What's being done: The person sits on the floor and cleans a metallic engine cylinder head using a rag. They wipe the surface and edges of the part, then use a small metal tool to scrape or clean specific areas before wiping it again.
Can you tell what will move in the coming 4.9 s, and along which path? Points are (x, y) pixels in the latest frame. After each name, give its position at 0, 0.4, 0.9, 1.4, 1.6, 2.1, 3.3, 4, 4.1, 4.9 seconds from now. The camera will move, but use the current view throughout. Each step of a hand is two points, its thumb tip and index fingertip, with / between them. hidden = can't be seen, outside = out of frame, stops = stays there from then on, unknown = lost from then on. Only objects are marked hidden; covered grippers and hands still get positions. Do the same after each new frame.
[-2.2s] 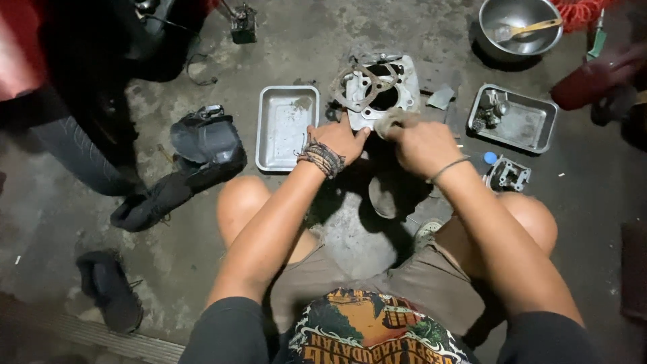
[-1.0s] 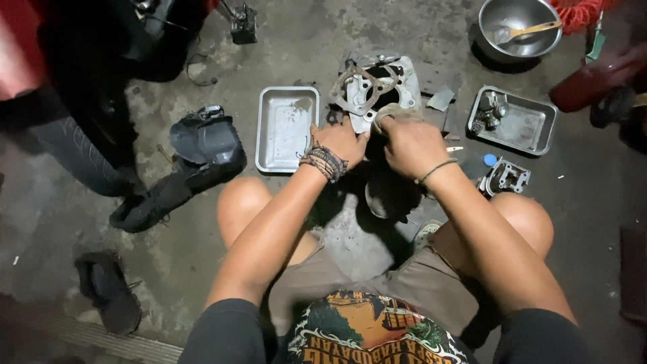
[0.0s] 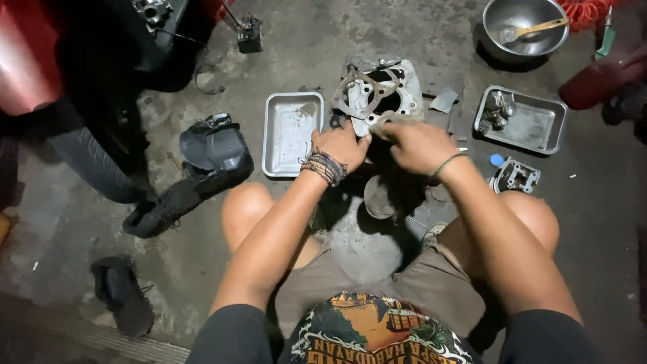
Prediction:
dirty grey-brown rag: (386, 162) (403, 171) (410, 175) (407, 171) (405, 159) (401, 162) (369, 213) stops
small cream-handled brush: (459, 150) hidden hidden hidden hidden hidden (430, 138) (399, 77) (389, 73) (409, 85)
left hand: (364, 138)/(345, 123) (364, 134)/(344, 122) (364, 134)/(344, 121) (362, 135)/(342, 127) (372, 151)/(372, 136) (374, 153)/(398, 141) (355, 133)/(359, 116) (350, 135)/(357, 117) (351, 134)/(359, 116) (351, 139)/(357, 118)
right hand: (390, 148)/(382, 134) (416, 138)/(405, 122) (434, 136)/(427, 115) (420, 141)/(422, 134) (414, 144)/(418, 150) (425, 114)/(423, 122) (413, 146)/(414, 144) (410, 83)/(402, 73) (403, 81)/(389, 69) (414, 94)/(405, 87)

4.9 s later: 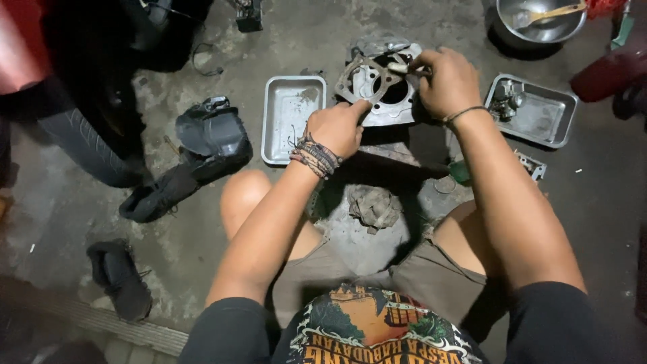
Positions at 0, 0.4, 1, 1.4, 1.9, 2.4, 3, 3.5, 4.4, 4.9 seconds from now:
small cream-handled brush: (421, 71) (423, 73) (397, 97) (400, 97) (427, 66) (425, 75) (439, 61) (408, 72) (422, 62) (400, 75)
right hand: (425, 81)/(416, 72) (427, 87)/(419, 78) (402, 110)/(394, 102) (407, 108)/(396, 97) (424, 75)/(428, 64) (421, 84)/(408, 79) (445, 60)/(431, 59) (411, 76)/(400, 76) (427, 63)/(414, 62) (409, 87)/(394, 73)

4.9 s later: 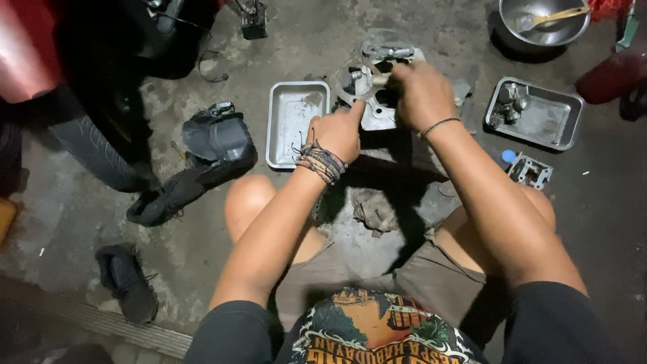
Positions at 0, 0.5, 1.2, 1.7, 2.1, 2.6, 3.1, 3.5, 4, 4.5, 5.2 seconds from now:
small cream-handled brush: (402, 80) (402, 83) (426, 79) (433, 63) (435, 68) (398, 89) (423, 75) (425, 78) (399, 82) (389, 89) (431, 71)
left hand: (348, 130)/(356, 107) (349, 131)/(359, 104) (351, 130)/(359, 102) (351, 130)/(361, 99) (347, 134)/(356, 96) (346, 134)/(355, 99) (346, 134)/(355, 100) (348, 136)/(357, 99) (344, 134)/(355, 98) (345, 133)/(355, 99) (368, 100)/(338, 100)
right hand: (411, 92)/(397, 78) (409, 89)/(398, 79) (433, 86)/(425, 70) (444, 71)/(435, 61) (437, 76)/(435, 65) (402, 95)/(397, 84) (428, 81)/(421, 74) (428, 84)/(422, 76) (403, 89)/(397, 80) (394, 95)/(387, 86) (437, 75)/(433, 67)

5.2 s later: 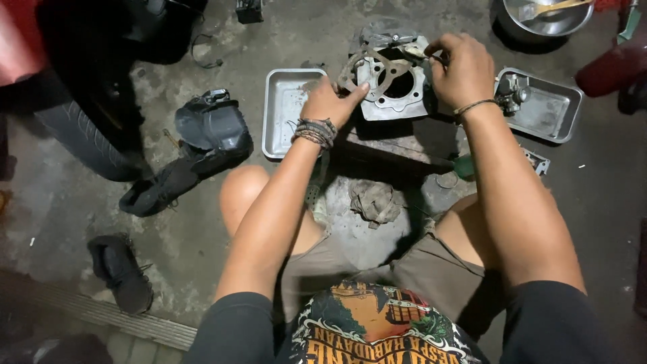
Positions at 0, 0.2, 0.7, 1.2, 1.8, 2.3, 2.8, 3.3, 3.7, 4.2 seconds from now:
small cream-handled brush: (433, 58) (425, 62) (424, 62) (419, 69) (416, 71) (421, 73) (388, 102) (409, 77) (417, 71) (421, 71)
left hand: (367, 88)/(336, 88) (363, 89)/(344, 107) (349, 87)/(353, 95) (350, 87)/(353, 94) (351, 88)/(353, 98) stops
right hand: (438, 62)/(435, 54) (430, 67)/(429, 60) (431, 69)/(429, 60) (419, 88)/(413, 72) (422, 81)/(419, 66) (417, 89)/(419, 76) (391, 113)/(389, 99) (411, 99)/(406, 80) (416, 87)/(414, 74) (419, 86)/(422, 72)

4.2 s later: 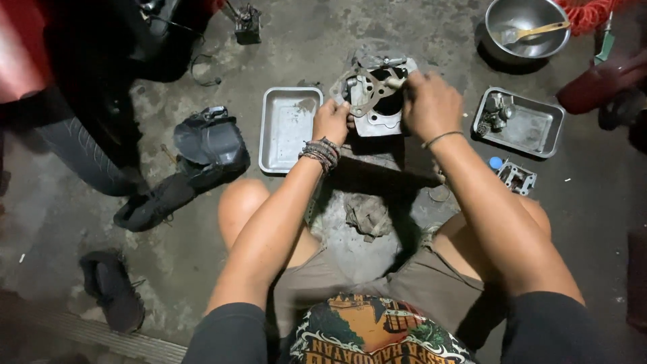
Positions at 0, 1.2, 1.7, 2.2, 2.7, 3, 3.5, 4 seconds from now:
small cream-handled brush: (412, 89) (393, 104) (381, 117) (414, 87) (401, 95) (411, 90) (380, 113) (384, 108)
right hand: (411, 103)/(413, 90) (396, 117)/(394, 106) (386, 126)/(382, 113) (413, 101)/(414, 88) (402, 113)/(400, 97) (409, 107)/(412, 92) (385, 125)/(381, 111) (391, 119)/(383, 108)

